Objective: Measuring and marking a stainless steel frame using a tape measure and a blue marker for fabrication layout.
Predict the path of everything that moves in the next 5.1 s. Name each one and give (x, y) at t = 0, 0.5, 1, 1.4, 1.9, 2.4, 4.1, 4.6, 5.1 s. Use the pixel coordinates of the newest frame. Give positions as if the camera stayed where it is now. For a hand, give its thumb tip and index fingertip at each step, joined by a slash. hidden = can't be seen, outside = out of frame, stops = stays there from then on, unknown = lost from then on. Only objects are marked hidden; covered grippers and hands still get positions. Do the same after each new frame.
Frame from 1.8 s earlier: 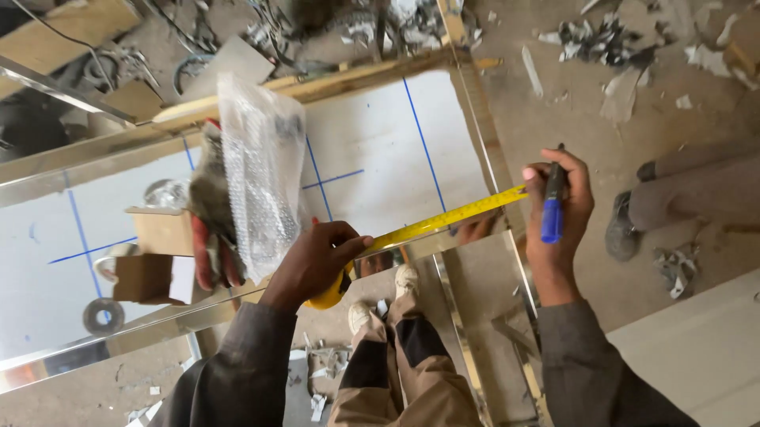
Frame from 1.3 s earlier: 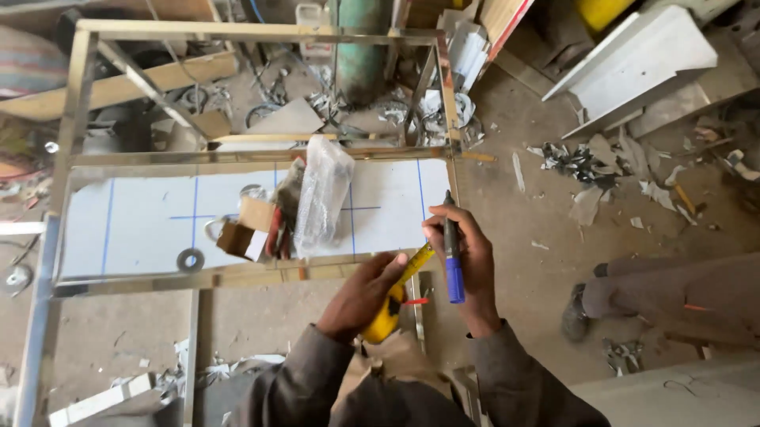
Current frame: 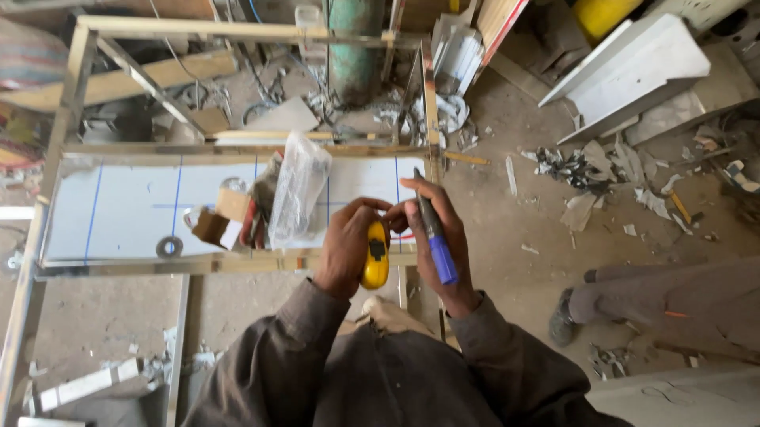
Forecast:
yellow tape measure: (375, 255) (336, 282) (249, 390) outside outside outside hidden outside outside
blue-capped marker: (433, 229) (408, 234) (286, 319) outside outside outside outside outside outside
left hand: (374, 211)/(393, 204) (335, 233)/(347, 227) (226, 323)/(247, 314) outside/(149, 424) outside outside unknown
right hand: (410, 202)/(401, 180) (373, 212)/(363, 185) (238, 322)/(218, 293) outside outside outside outside/(3, 421) outside outside/(48, 412)

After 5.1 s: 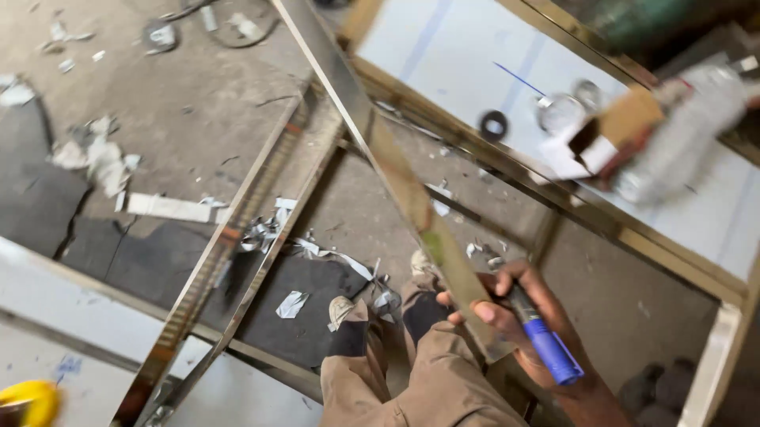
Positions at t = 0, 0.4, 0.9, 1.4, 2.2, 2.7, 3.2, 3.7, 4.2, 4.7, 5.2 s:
yellow tape measure: (288, 327) (557, 220) (688, 226) (683, 219) stops
blue-capped marker: (537, 329) outside outside (729, 331) (725, 331) (726, 337) (730, 335) (728, 335) outside outside outside
loose stainless steel tube: (380, 148) (687, 227) (750, 225) (730, 207) (732, 210) (732, 219) (734, 215) (732, 216) (715, 222) stops
right hand: (480, 310)/(501, 295) (747, 355)/outside outside (713, 312)/(731, 321) (706, 314)/(725, 313) (707, 318)/(726, 318) (712, 317)/(728, 317) (709, 317)/(727, 317) outside (759, 280)/(754, 282) outside

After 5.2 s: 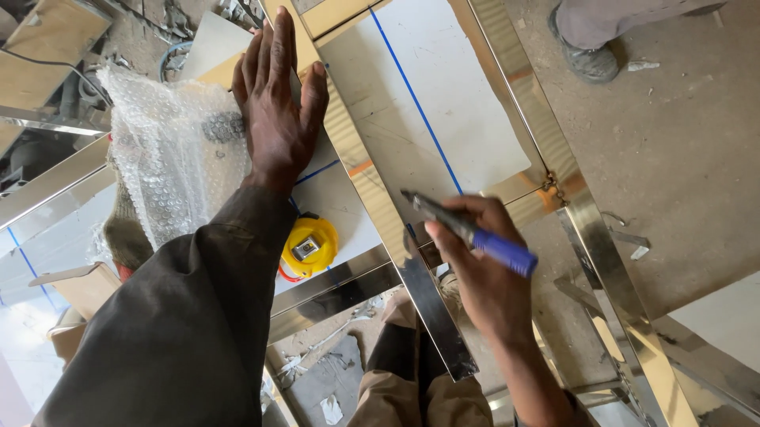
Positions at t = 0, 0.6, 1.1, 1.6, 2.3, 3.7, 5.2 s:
blue-capped marker: (469, 231) (375, 46) (368, 42) (394, 87) (458, 232) (444, 303) (466, 116)
loose stainless steel tube: (362, 176) (363, 173) (361, 171) (360, 170) (366, 177) (355, 179) (249, 304)
left hand: (317, 68)/(282, 16) (317, 67)/(283, 11) (317, 67)/(283, 12) (318, 69)/(285, 14) (319, 71)/(286, 18) (296, 103)/(274, 62) (272, 271)/(248, 251)
right hand: (431, 229)/(442, 210) (356, 46)/(354, 38) (345, 41)/(344, 38) (373, 90)/(373, 83) (437, 236)/(431, 214) (420, 338)/(429, 293) (440, 122)/(442, 119)

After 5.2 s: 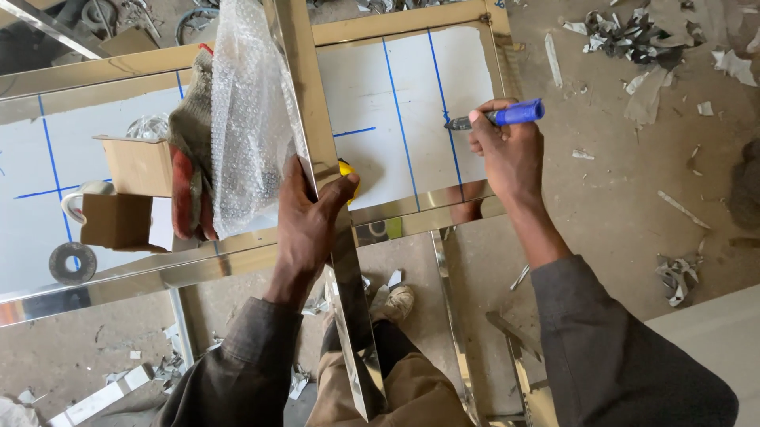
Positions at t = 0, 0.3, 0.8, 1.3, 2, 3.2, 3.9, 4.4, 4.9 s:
blue-capped marker: (496, 116) (519, 137) (333, 248) outside outside outside outside stops
loose stainless steel tube: (324, 196) (327, 191) (120, 278) outside outside outside outside stops
left hand: (359, 170)/(329, 160) (364, 160)/(328, 156) (108, 200)/(104, 190) outside outside outside stops
right hand: (478, 116)/(479, 115) (495, 135)/(496, 130) (305, 254)/(295, 241) outside outside outside outside outside outside

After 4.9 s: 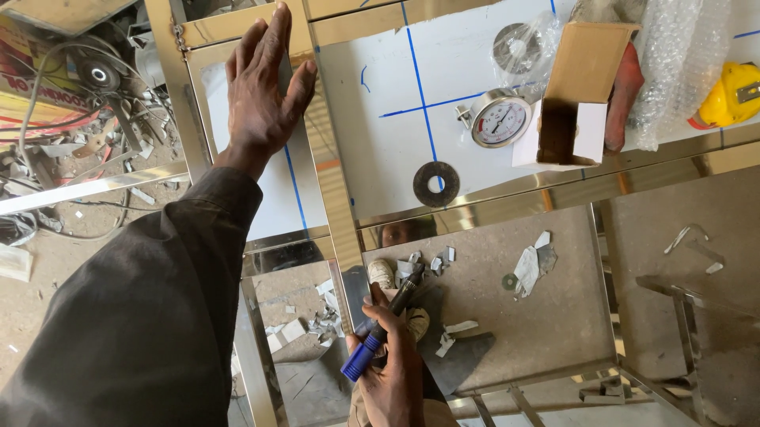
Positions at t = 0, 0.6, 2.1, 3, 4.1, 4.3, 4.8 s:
blue-capped marker: (381, 325) (380, 326) (331, 26) (374, 199) (438, 287) (469, 293) (505, 303)
loose stainless steel tube: (325, 154) (324, 152) (324, 143) (327, 155) (324, 155) (322, 136) (251, 194)
left hand: (310, 66)/(282, 9) (309, 66)/(281, 8) (307, 62)/(276, 4) (307, 65)/(280, 8) (305, 76)/(278, 31) (351, 139)/(298, 113) (247, 156)/(235, 183)
right hand: (348, 342)/(366, 307) (346, 343)/(363, 309) (323, 34)/(325, 19) (367, 217)/(373, 186) (427, 314)/(423, 293) (454, 333)/(456, 301) (472, 373)/(481, 320)

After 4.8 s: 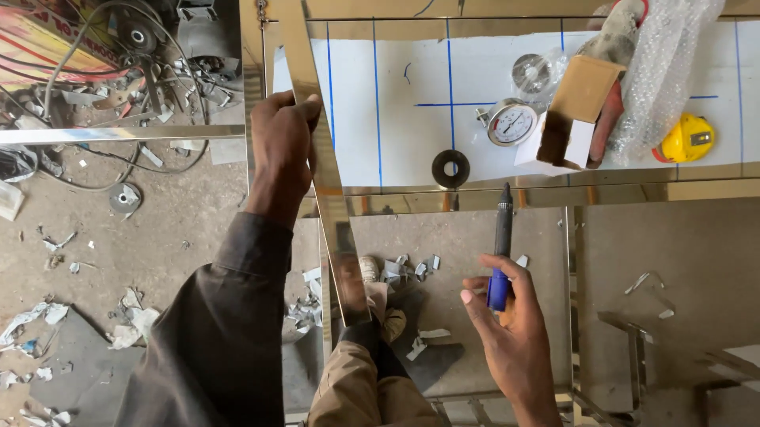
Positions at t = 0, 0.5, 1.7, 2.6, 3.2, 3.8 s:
blue-capped marker: (501, 247) (579, 310) (339, 62) outside (670, 50) outside
loose stainless steel tube: (317, 136) (287, 184) (233, 106) (248, 71) (421, 91) (404, 82)
left hand: (319, 107)/(311, 123) (317, 156)/(284, 170) (280, 128)/(239, 119) (286, 122)/(249, 111) (417, 103)/(400, 84) (373, 114)/(369, 93)
right hand: (470, 294)/(479, 263) (566, 359)/(550, 327) (332, 63)/(329, 58) outside (662, 56)/(669, 38) outside

